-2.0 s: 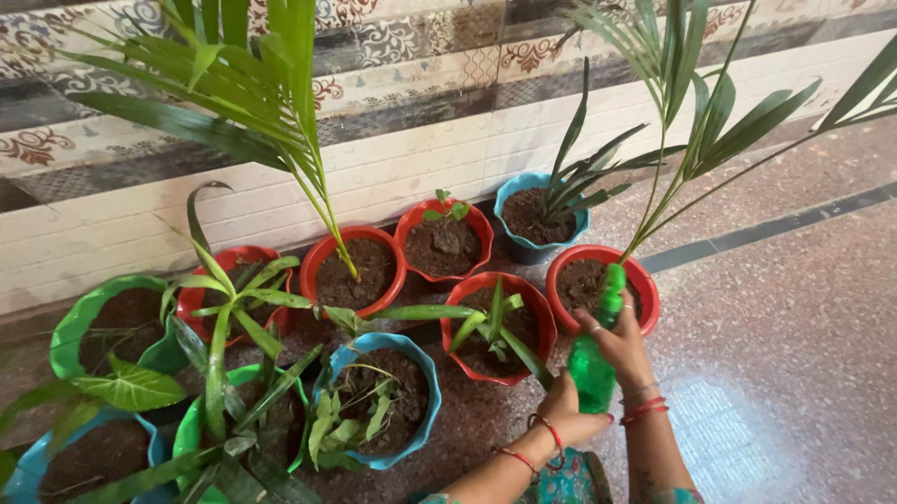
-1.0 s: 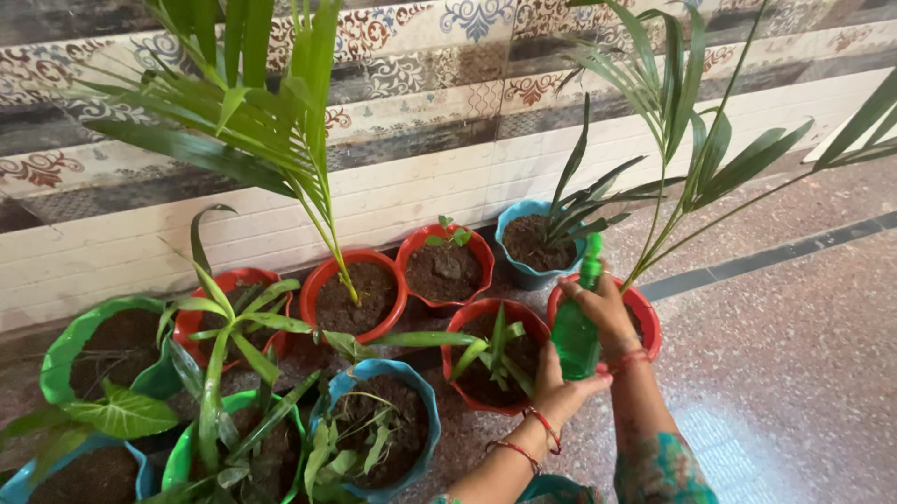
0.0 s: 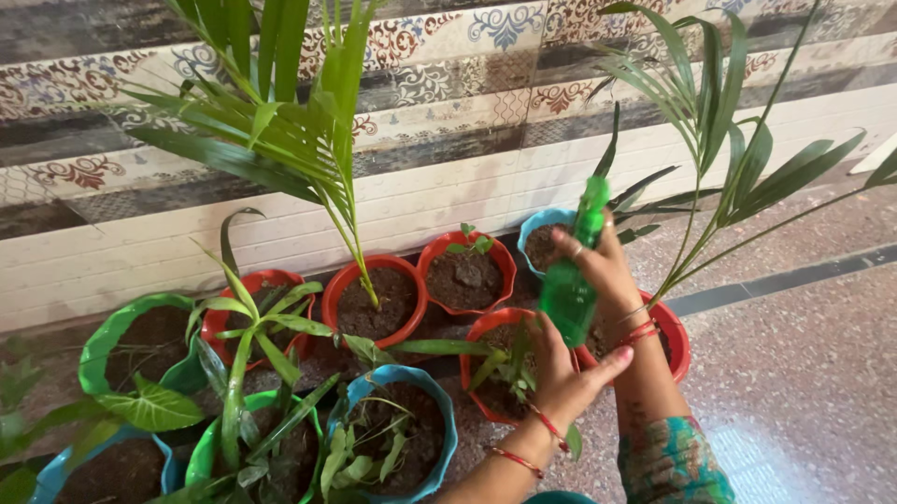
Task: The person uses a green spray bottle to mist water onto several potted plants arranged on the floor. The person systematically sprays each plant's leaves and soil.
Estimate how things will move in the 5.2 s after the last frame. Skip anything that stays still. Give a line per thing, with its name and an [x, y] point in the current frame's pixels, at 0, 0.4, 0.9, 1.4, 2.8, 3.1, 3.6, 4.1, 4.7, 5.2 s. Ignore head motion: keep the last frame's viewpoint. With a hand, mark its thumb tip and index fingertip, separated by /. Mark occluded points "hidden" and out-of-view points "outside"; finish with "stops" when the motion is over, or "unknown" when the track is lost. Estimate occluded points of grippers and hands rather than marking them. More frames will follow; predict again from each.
green spray bottle: [573, 283] [474, 280] [470, 319] [461, 333] [400, 370] [446, 384] outside outside outside [473, 485]
left hand: [626, 349]/[538, 310] [484, 321]/[443, 288] [486, 354]/[448, 344] [488, 367]/[432, 350] [437, 386]/[388, 377] [483, 412]/[431, 382] outside/[373, 491] outside/[383, 481] outside/[467, 473] outside/[455, 457]
right hand: [556, 235]/[581, 202] [471, 227]/[508, 204] [451, 278]/[468, 263] [438, 297]/[464, 264] [356, 341]/[366, 295] [412, 350]/[434, 294] outside/[390, 476] outside/[436, 455] [481, 473]/[506, 433] [458, 443]/[489, 402]

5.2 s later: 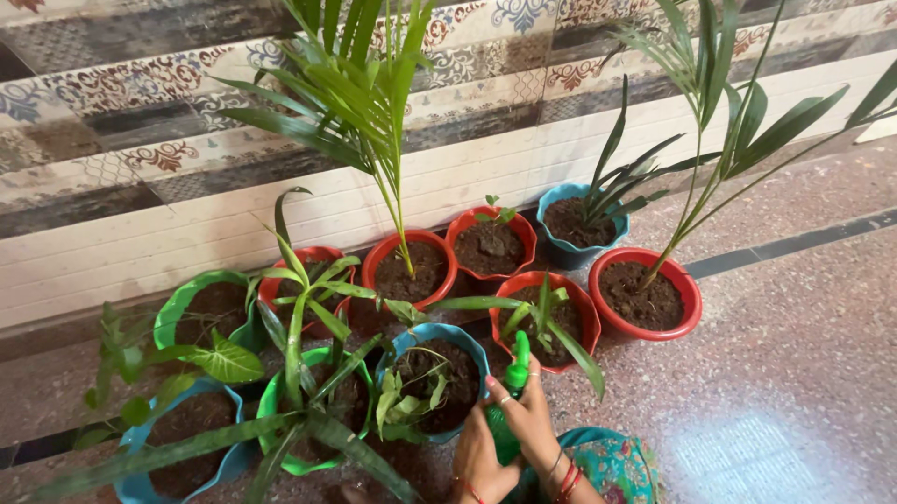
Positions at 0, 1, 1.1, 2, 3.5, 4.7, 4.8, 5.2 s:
green spray bottle: [505, 417] [648, 370] [650, 372] [614, 287] [438, 276] [526, 416] [511, 420] [464, 446]
left hand: [524, 452]/[487, 396] [640, 438]/[623, 363] [643, 441]/[623, 365] [646, 371]/[597, 309] [467, 290]/[428, 269] [528, 467]/[492, 399] [507, 454]/[476, 403] [445, 459]/[424, 446]
right hand: [491, 379]/[517, 346] [644, 312]/[669, 299] [646, 317]/[668, 304] [595, 235]/[611, 220] [401, 247]/[421, 205] [514, 367]/[545, 346] [492, 377]/[520, 349] [432, 426]/[451, 381]

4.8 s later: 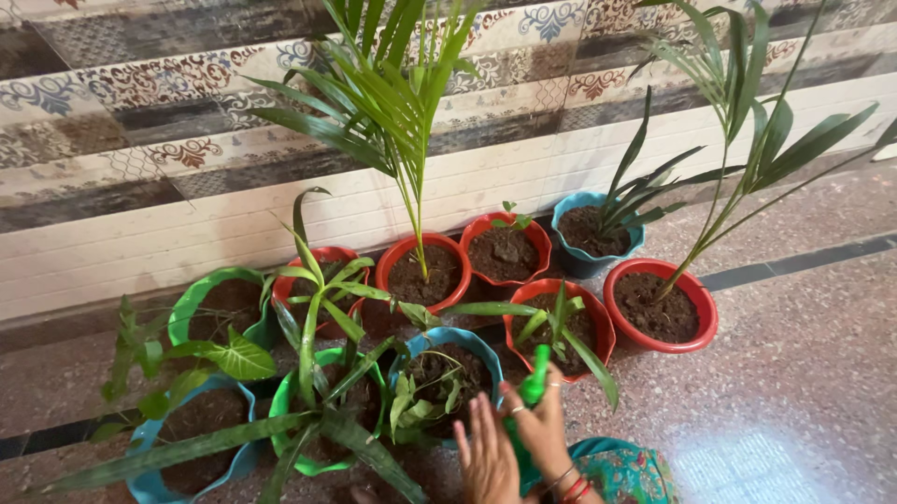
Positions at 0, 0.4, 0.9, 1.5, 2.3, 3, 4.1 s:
green spray bottle: [524, 431] [476, 455] [448, 470] [454, 458] [421, 465] [384, 437] [328, 351]
left hand: [517, 465]/[487, 412] [454, 468]/[434, 454] [428, 473]/[413, 480] [455, 469]/[434, 449] [467, 500]/[386, 452] [443, 484]/[358, 446] [427, 406]/[345, 381]
right hand: [505, 387]/[533, 359] [445, 435]/[464, 390] [412, 458]/[432, 403] [420, 443]/[441, 392] [376, 441]/[369, 387] [335, 408]/[328, 370] [281, 319]/[289, 282]

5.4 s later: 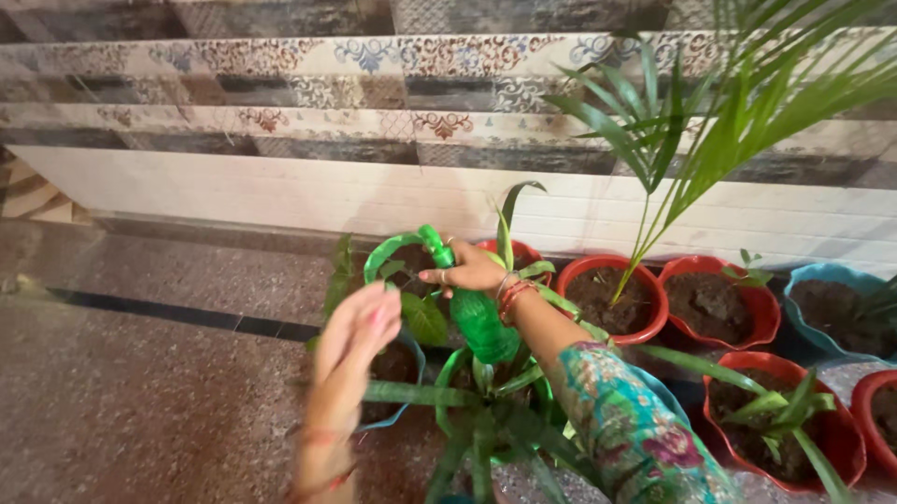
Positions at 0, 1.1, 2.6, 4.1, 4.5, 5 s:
green spray bottle: [476, 312] [460, 318] [239, 306] [355, 476] [362, 451] outside
left hand: [371, 320]/[378, 295] [469, 291]/[425, 258] [265, 231]/[230, 189] [382, 413]/[363, 385] [378, 391]/[357, 365] [381, 485]/[363, 439]
right hand: [423, 281]/[423, 253] [420, 255]/[433, 238] [349, 344]/[336, 255] [416, 348]/[419, 354] [428, 335]/[433, 335] [476, 336]/[466, 326]

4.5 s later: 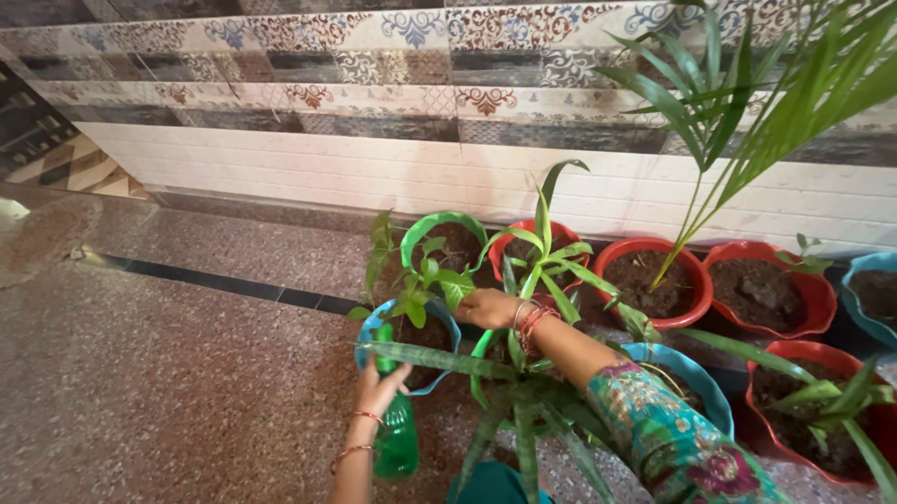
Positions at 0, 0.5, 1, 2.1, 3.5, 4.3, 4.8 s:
green spray bottle: [394, 421] [389, 484] outside outside [637, 489] outside outside
green pot with snake plant: [528, 378] [528, 378] [528, 378] [528, 378] [528, 378] [519, 376] [506, 372]
left hand: [410, 365]/[389, 339] [413, 453]/[395, 410] [568, 496]/[552, 452] outside outside/[601, 455] [481, 419]/[486, 415] [499, 420]/[503, 408]
right hand: [459, 312]/[463, 313] [510, 311]/[500, 302] outside/[583, 492] outside/[739, 493] [609, 441]/[619, 383] [631, 450]/[635, 400] [645, 457]/[651, 407]

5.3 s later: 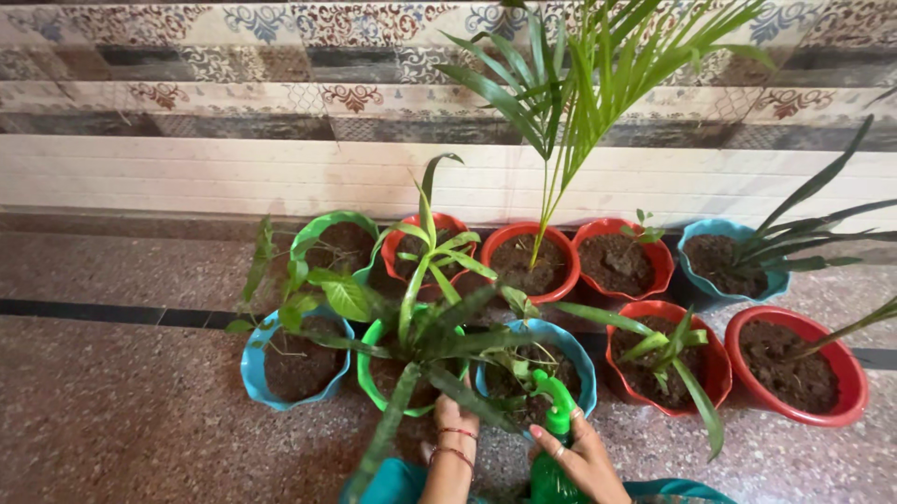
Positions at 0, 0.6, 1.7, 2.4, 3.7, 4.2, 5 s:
green spray bottle: [556, 465] [503, 422] [536, 456] [485, 444] [536, 462] [540, 469] [575, 461]
left hand: [449, 369]/[453, 359] [415, 391]/[419, 385] [444, 385]/[446, 377] [465, 452]/[461, 423] [515, 444]/[511, 420] [520, 442]/[511, 414] [577, 458]/[548, 407]
right hand: [536, 435]/[546, 394] [499, 384]/[512, 338] [521, 422]/[542, 381] [449, 409]/[462, 356] [521, 434]/[542, 394] [527, 440]/[552, 404] [561, 437]/[586, 396]

